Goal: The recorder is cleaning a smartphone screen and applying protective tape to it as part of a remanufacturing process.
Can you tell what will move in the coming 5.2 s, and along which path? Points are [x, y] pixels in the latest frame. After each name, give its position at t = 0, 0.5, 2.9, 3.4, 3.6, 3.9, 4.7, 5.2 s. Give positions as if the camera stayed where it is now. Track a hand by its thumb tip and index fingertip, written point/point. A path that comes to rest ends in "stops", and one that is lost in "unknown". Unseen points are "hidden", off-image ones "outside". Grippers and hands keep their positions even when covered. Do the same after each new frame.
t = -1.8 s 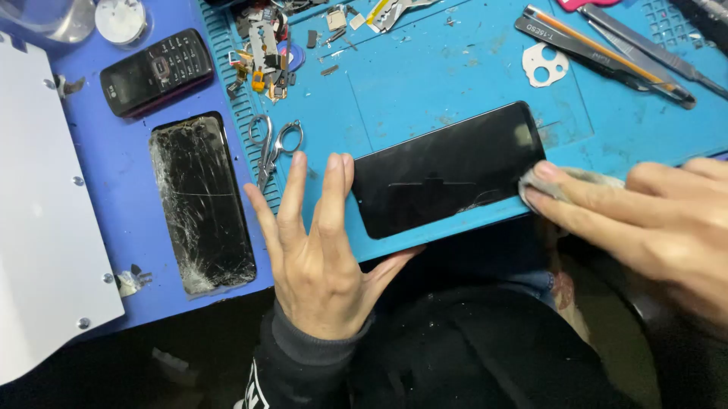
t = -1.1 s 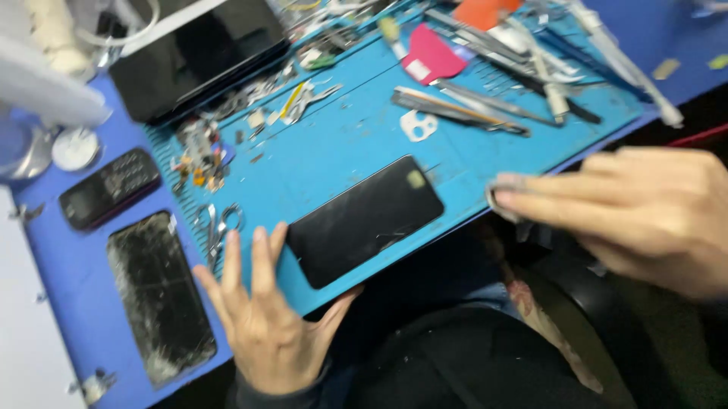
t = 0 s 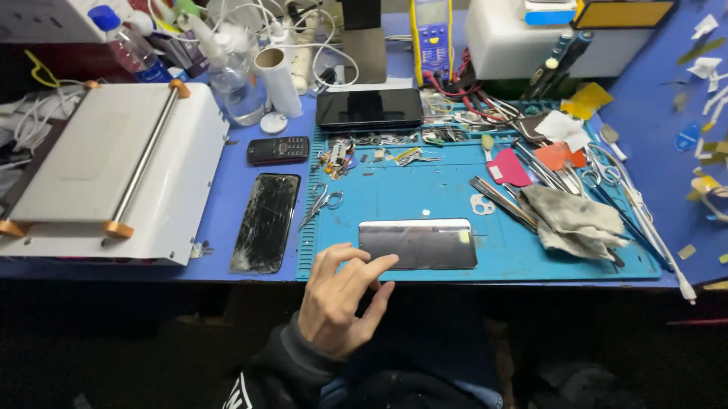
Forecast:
roll of masking tape: hidden [683, 387] hidden hidden hidden hidden [550, 277] [533, 257]
left hand: [384, 284]/[391, 256] [489, 364]/[484, 300] [345, 248]/[334, 250] [344, 252]/[333, 252] [344, 252]/[333, 253] [342, 251]/[332, 251] [339, 259]/[326, 255] [398, 334]/[360, 265]

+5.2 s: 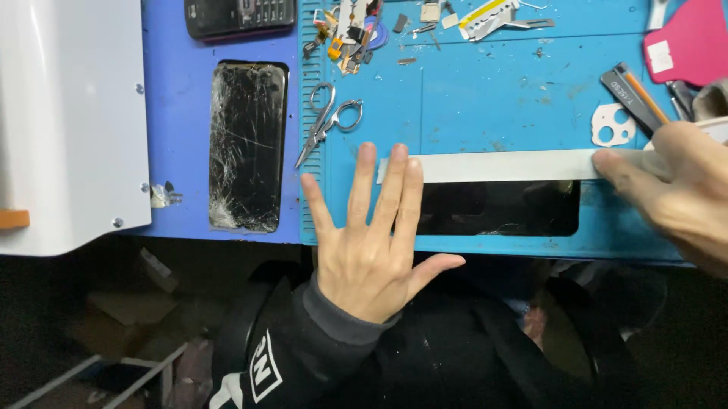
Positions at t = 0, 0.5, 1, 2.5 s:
black smartphone: [491, 194] [475, 189] [496, 162] [507, 153]
roll of masking tape: [696, 145] outside outside outside
left hand: [465, 264]/[417, 167] [648, 302]/[618, 151] [649, 188]/[648, 113] [557, 141]/[659, 51]
right hand: [623, 185]/[623, 160] [652, 191]/[629, 136] [678, 143]/[690, 104] [700, 246]/[699, 187]

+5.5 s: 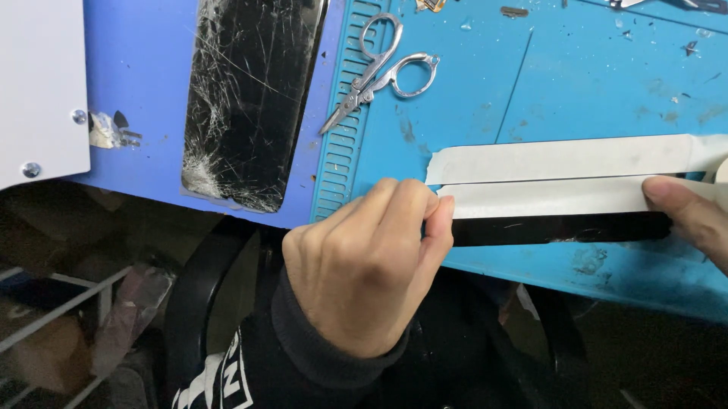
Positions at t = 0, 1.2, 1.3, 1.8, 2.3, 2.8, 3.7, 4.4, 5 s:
black smartphone: [557, 193] [557, 193] [557, 193] [557, 182] [567, 178] [591, 167] [594, 158] [595, 150] [598, 148]
roll of masking tape: [721, 176] outside outside outside outside outside hidden outside outside
left hand: [444, 201]/[408, 223] [452, 216]/[413, 233] [449, 223]/[401, 246] [500, 339]/[497, 242] [714, 366]/outside outside outside outside outside
right hand: [684, 179]/[682, 148] [658, 189]/[706, 215] [656, 197]/[705, 219] [702, 248]/[692, 187] outside outside outside outside outside

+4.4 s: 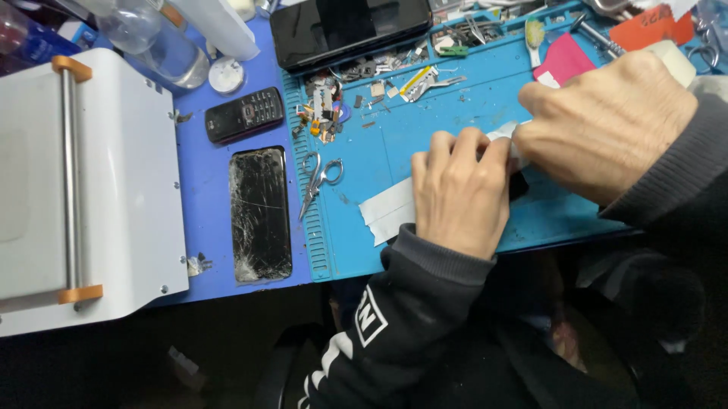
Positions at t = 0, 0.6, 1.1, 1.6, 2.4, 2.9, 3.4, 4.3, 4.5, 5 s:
black smartphone: [444, 191] [445, 190] [440, 197] [433, 206] stops
roll of masking tape: [654, 77] [638, 110] [644, 157] [664, 177] [538, 215] hidden hidden [564, 178] stops
left hand: [503, 166]/[500, 152] [505, 159]/[514, 152] [505, 163]/[508, 157] [477, 202]/[470, 166] [351, 285]/[345, 292] [334, 267]/[320, 282] [345, 263]/[327, 276] stops
right hand: [542, 149]/[575, 146] [543, 172]/[548, 159] [600, 193]/[568, 167] [614, 203]/[583, 177] [524, 262]/[502, 229] unknown

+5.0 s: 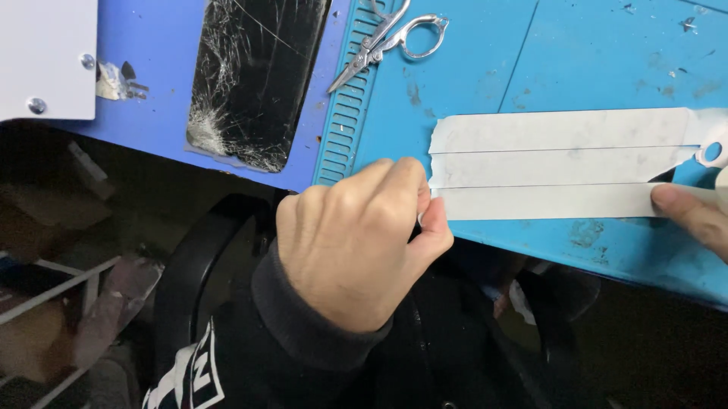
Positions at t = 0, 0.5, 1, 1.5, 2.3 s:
black smartphone: [557, 164] [557, 164] [557, 164] [572, 164] [573, 173]
roll of masking tape: [722, 187] outside outside outside outside
left hand: [434, 204]/[402, 211] [438, 204]/[399, 223] [485, 306]/[499, 252] [665, 369]/[688, 216] [693, 346]/outside
right hand: [647, 188]/[650, 140] [662, 196]/[660, 176] [717, 214]/[683, 178] outside outside

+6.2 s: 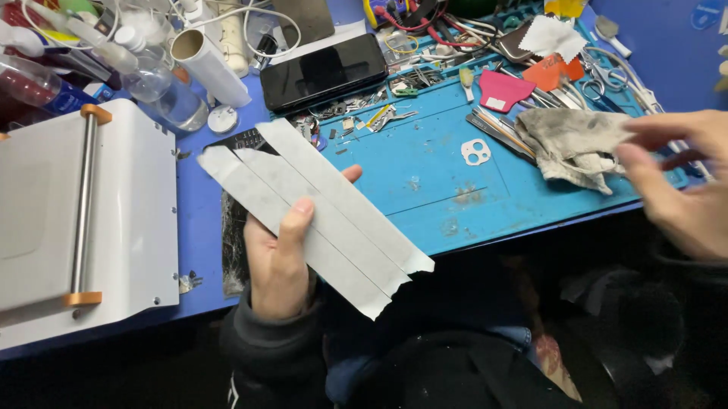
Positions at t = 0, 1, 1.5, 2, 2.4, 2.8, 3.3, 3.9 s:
black smartphone: [316, 218] [374, 246] [359, 250] stops
small metal scissors: [598, 84] [613, 79] [568, 112] [507, 156] [453, 195] [413, 209] [411, 207] [424, 208]
left hand: [309, 199]/[317, 164] [363, 208]/[365, 168] [356, 218]/[377, 204] [357, 213]/[376, 182] [363, 211]/[380, 182] [360, 212]/[372, 191] [358, 211]/[370, 189] [361, 215]/[374, 198]
right hand: [646, 167]/[652, 147] [612, 95]/[623, 80] unknown

